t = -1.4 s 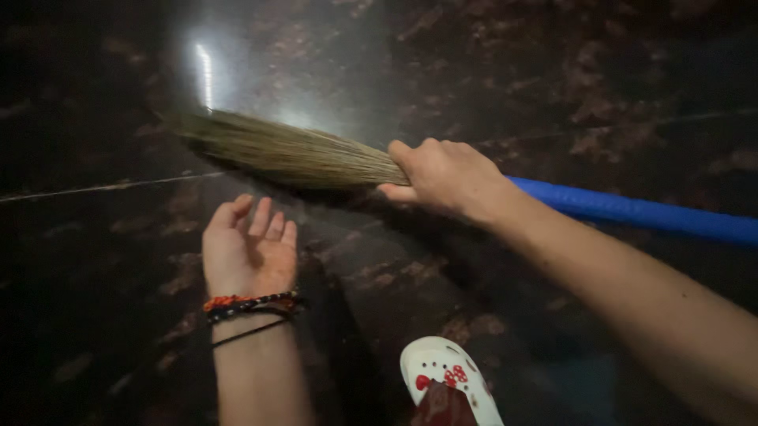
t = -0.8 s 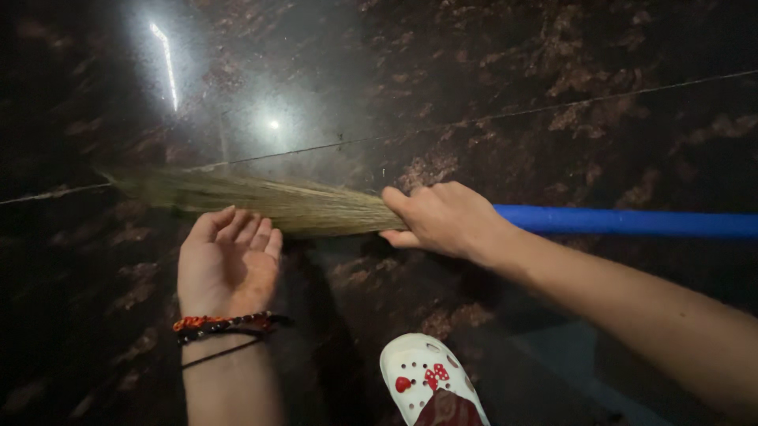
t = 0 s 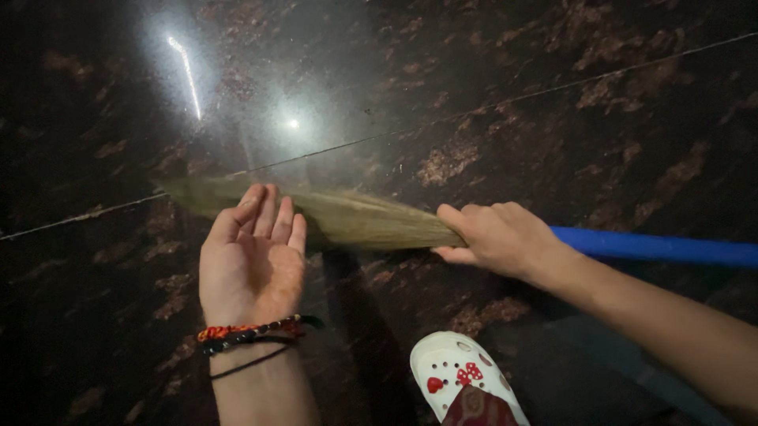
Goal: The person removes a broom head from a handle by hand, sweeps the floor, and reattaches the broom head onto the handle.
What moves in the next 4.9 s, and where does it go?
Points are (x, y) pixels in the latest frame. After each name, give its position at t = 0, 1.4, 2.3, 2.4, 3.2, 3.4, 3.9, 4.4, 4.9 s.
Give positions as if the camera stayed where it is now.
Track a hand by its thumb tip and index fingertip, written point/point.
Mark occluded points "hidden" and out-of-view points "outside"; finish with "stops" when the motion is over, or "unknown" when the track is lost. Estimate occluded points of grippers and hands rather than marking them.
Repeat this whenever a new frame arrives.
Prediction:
grass broom with blue handle: (495, 234) (489, 204) (454, 225) (438, 236) (470, 145) (494, 142) (413, 182) (446, 145) (476, 126)
left hand: (248, 203)/(262, 187) (244, 208)/(259, 183) (258, 205)/(267, 182) (258, 206)/(266, 181) (250, 215)/(253, 187) (251, 215)/(252, 185) (262, 216)/(255, 187) (244, 225)/(240, 198) (260, 201)/(268, 182)
right hand: (438, 250)/(456, 224) (431, 215)/(449, 190) (405, 228)/(428, 214) (387, 246)/(407, 221) (428, 141)/(454, 129) (448, 127)/(480, 119) (360, 187)/(384, 159) (394, 144)/(423, 127) (429, 106)/(465, 99)

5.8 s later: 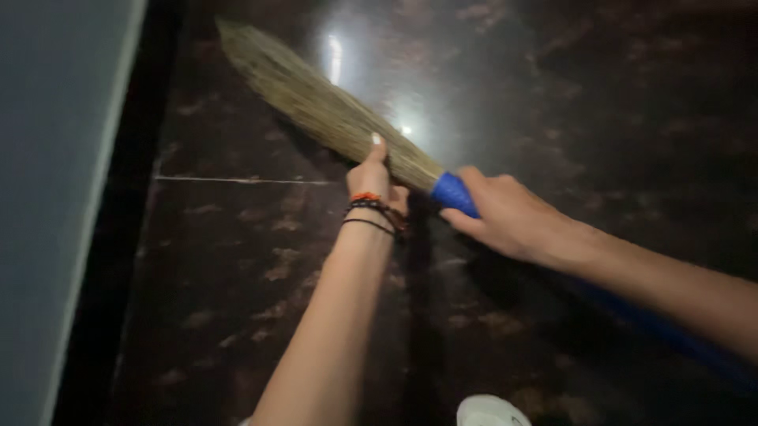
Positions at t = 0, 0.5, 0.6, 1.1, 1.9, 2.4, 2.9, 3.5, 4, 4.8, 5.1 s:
grass broom with blue handle: (462, 201) (445, 165) (440, 159) (385, 133) (300, 94) (237, 86) (212, 77) (175, 95) (193, 108) (239, 89) (234, 73)
left hand: (369, 132)/(382, 138) (350, 125)/(362, 121) (349, 112)/(363, 107) (316, 80)/(332, 85) (298, 81)/(307, 86) (252, 76)/(264, 78) (216, 81)/(227, 75) (178, 111)/(190, 113) (192, 112)/(207, 113) (216, 91)/(226, 101) (220, 89)/(228, 97)
right hand: (441, 212)/(452, 182) (444, 187)/(472, 186) (438, 179)/(466, 175) (360, 154)/(385, 130) (271, 103)/(278, 114) (225, 82)/(241, 77) (213, 100)/(222, 67) (178, 121)/(196, 86) (192, 126)/(209, 99) (235, 107)/(252, 74) (234, 99)/(250, 65)

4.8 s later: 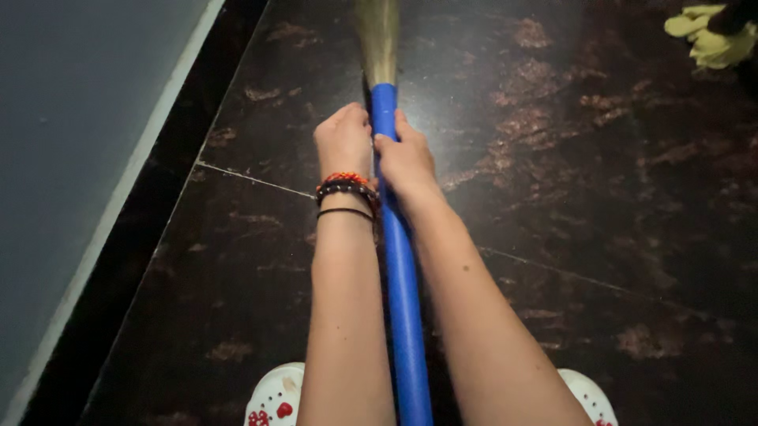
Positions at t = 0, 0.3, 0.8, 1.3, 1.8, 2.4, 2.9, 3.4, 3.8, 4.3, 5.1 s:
grass broom with blue handle: (384, 116) (405, 105) (337, 107) (326, 124) (388, 107) (401, 99) (336, 127) (375, 109) (420, 118) (360, 115) (405, 89)
left hand: (358, 111)/(368, 125) (369, 113)/(378, 124) (330, 107)/(343, 114) (312, 120)/(325, 126) (343, 116)/(358, 127) (330, 105)/(343, 115) (317, 103)/(313, 91) (311, 96)/(301, 83) (333, 90)/(323, 74) (328, 94)/(321, 80) (321, 94)/(318, 81)
right hand: (377, 136)/(397, 103) (401, 135)/(419, 100) (328, 139)/(356, 97) (309, 148)/(339, 110) (384, 131)/(385, 101) (403, 132)/(421, 90) (335, 153)/(346, 117) (374, 133)/(385, 97) (415, 143)/(435, 108) (364, 156)/(378, 115) (400, 108)/(417, 80)

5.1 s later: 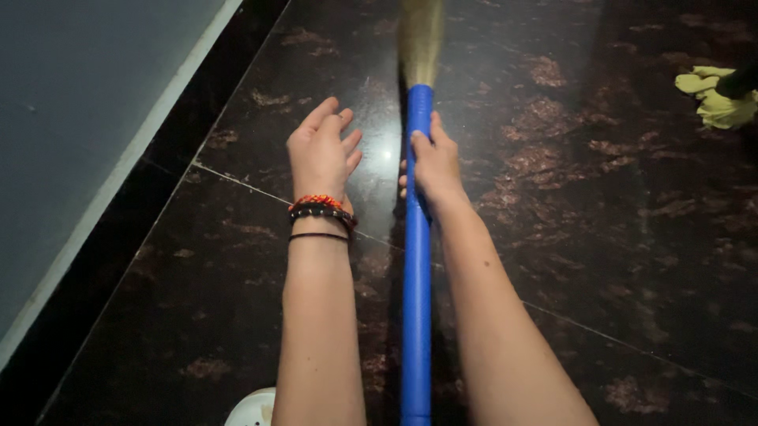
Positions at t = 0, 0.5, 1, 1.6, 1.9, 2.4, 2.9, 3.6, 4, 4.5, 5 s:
grass broom with blue handle: (419, 116) (456, 142) (455, 157) (417, 175) (459, 175) (486, 172) (446, 157) (526, 160) (517, 134) (483, 121) (485, 134)
left hand: (335, 115)/(332, 99) (340, 118)/(339, 99) (371, 121)/(372, 102) (384, 118)/(386, 103) (395, 126)/(391, 105) (399, 120)/(397, 99) (394, 122)/(393, 106) (428, 127)/(425, 110) (454, 150)/(444, 120) (455, 154)/(438, 140) (458, 166)/(440, 134)
right hand: (412, 135)/(432, 108) (446, 162)/(469, 140) (435, 189)/(473, 161) (405, 207)/(428, 178) (444, 197)/(475, 173) (463, 200)/(505, 176) (435, 184)/(459, 151) (508, 179)/(544, 157) (494, 150)/(525, 147) (486, 111)/(510, 109) (524, 137)/(490, 101)

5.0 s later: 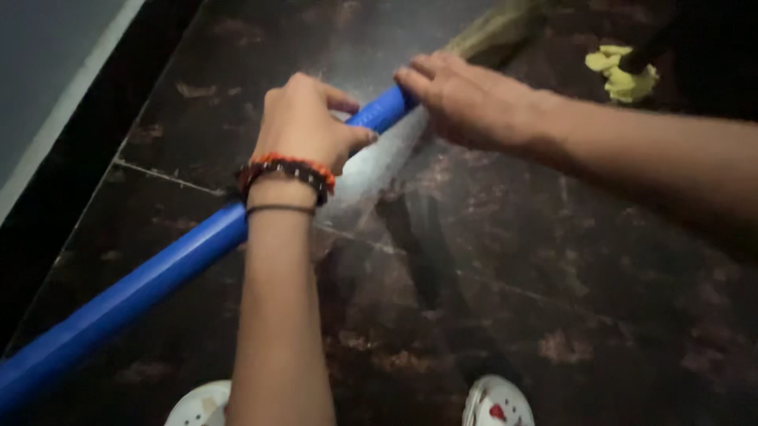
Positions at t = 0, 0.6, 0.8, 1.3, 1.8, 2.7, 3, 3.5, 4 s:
grass broom with blue handle: (397, 102) (388, 90) (380, 109) (386, 134) (411, 142) (396, 136) (411, 141) (357, 90) (389, 120)
left hand: (369, 132)/(351, 102) (365, 128)/(356, 79) (352, 118)/(366, 93) (365, 148)/(368, 133) (376, 147)/(383, 132) (369, 152)/(373, 127) (373, 149)/(384, 129) (332, 111)/(341, 93) (372, 136)/(368, 119)
right hand: (437, 104)/(401, 70) (382, 100)/(385, 91) (373, 107)/(366, 103) (379, 136)/(380, 125) (402, 147)/(400, 138) (391, 143)/(393, 127) (397, 144)/(400, 138) (358, 96)/(361, 79) (385, 129)/(385, 113)

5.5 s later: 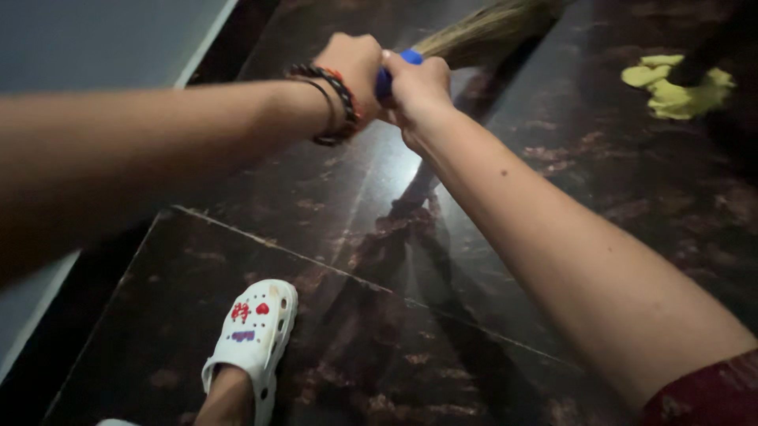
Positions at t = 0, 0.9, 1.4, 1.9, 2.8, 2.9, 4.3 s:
grass broom with blue handle: (398, 69) (402, 1) outside outside (430, 50) (433, 62) (460, 65)
left hand: (373, 115)/(368, 86) (402, 29)/outside outside outside (312, 52)/outside (312, 76)/(334, 24) (269, 62)/(287, 19)
right hand: (388, 48)/(393, 65) outside outside outside (400, 59)/(419, 50) (407, 75)/(424, 65) (438, 78)/(457, 79)

